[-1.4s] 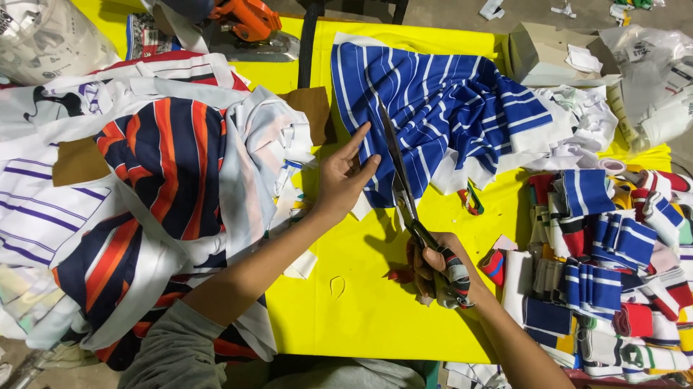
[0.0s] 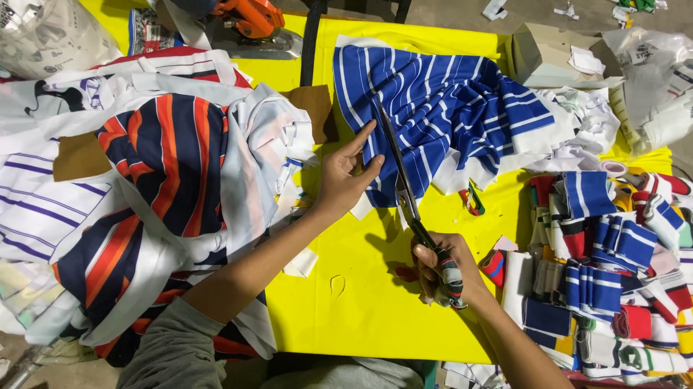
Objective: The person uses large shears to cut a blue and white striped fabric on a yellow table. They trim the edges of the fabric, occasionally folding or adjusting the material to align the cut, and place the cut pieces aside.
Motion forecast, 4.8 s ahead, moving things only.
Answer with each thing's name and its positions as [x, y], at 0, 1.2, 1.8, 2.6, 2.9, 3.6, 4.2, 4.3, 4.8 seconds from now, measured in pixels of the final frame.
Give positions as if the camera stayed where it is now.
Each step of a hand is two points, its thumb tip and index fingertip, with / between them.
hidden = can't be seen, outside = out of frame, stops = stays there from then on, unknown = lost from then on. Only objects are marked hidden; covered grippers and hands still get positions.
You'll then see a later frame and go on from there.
left hand: [383, 160]/[374, 118] [371, 165]/[364, 112] [361, 123]/[344, 121] [366, 136]/[359, 118] [357, 130]/[345, 118] [374, 145]/[359, 111] [376, 150]/[362, 112] [376, 150]/[362, 112] [377, 156]/[358, 114]
right hand: [411, 245]/[421, 272] [427, 241]/[423, 268] [413, 264]/[431, 290] [424, 248]/[415, 276] [419, 251]/[411, 280] [429, 249]/[413, 278] [435, 247]/[417, 276] stops

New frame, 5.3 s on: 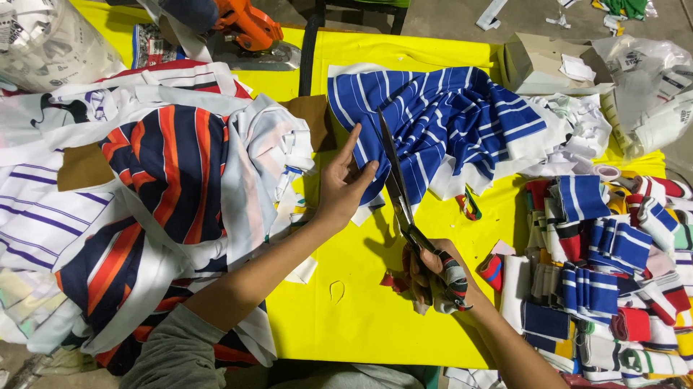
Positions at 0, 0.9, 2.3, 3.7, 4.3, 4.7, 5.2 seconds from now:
left hand: [372, 163]/[351, 121] [375, 168]/[355, 124] [380, 174]/[362, 127] [359, 141]/[343, 111] [366, 155]/[354, 117] [376, 168]/[357, 123] [374, 171]/[352, 124]
right hand: [430, 247]/[414, 273] [428, 249]/[413, 274] [429, 245]/[416, 272] [414, 250]/[416, 275] [418, 252]/[414, 282] [425, 254]/[412, 281] [424, 257]/[412, 283]

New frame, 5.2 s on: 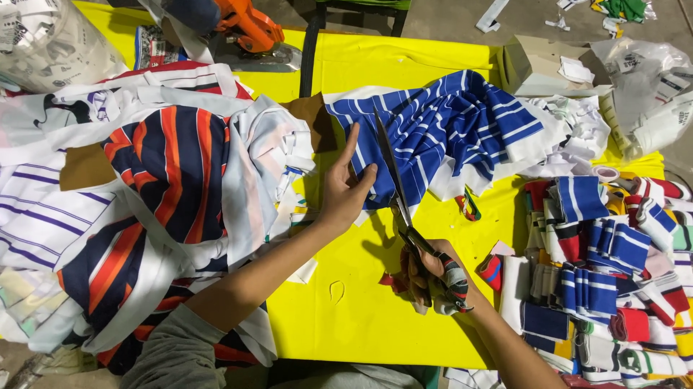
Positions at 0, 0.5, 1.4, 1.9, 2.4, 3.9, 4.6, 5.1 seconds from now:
left hand: [374, 169]/[352, 122] [373, 168]/[351, 123] [360, 139]/[353, 106] [363, 150]/[347, 110] [364, 150]/[351, 110] [366, 155]/[352, 108] stops
right hand: [423, 254]/[411, 280] [421, 252]/[413, 280] [414, 254]/[413, 279] [430, 254]/[414, 281] [430, 252]/[413, 278] [424, 257]/[412, 278] [413, 259]/[411, 277] [408, 264]/[406, 277]

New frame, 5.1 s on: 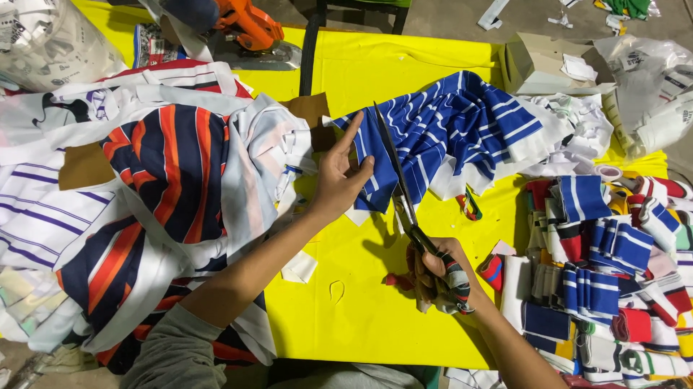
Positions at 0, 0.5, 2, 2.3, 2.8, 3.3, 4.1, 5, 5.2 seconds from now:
large shears with cloth-wrapped handles: [410, 221] [409, 222] [442, 210] [432, 217] [439, 206] [437, 209] [417, 252] [403, 226] [404, 226]
blue and white striped fabric: [436, 131] [437, 131] [438, 151] [441, 152] [450, 147] [448, 146] [443, 147] stops
left hand: [370, 158]/[356, 108] [369, 158]/[356, 108] [405, 202]/[403, 204] [385, 169]/[364, 141] [384, 252]/[393, 218] [366, 174]/[364, 157] [373, 174]/[379, 162] [377, 181]/[381, 177] [376, 180]/[381, 178]
right hand: [408, 266]/[406, 278] [405, 264]/[406, 278] [458, 225]/[459, 256] [452, 227]/[451, 257] [452, 222]/[444, 249] [456, 223]/[443, 249] [445, 269]/[431, 308] [400, 246]/[410, 276] [400, 248]/[409, 278]

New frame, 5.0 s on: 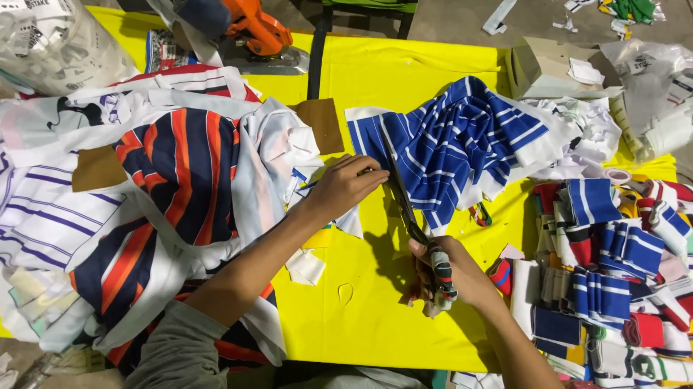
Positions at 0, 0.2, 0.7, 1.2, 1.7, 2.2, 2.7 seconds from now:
left hand: [384, 179]/[389, 175] [384, 178]/[389, 176] [378, 163]/[358, 163] [374, 159]/[365, 148] [383, 169]/[377, 156] [388, 178]/[386, 161] [387, 182]/[381, 155]
right hand: [409, 243]/[418, 273] [409, 245]/[418, 275] [402, 247]/[414, 280] [405, 242]/[415, 253] [406, 243]/[418, 255] [408, 243]/[420, 257] [409, 243]/[421, 263]

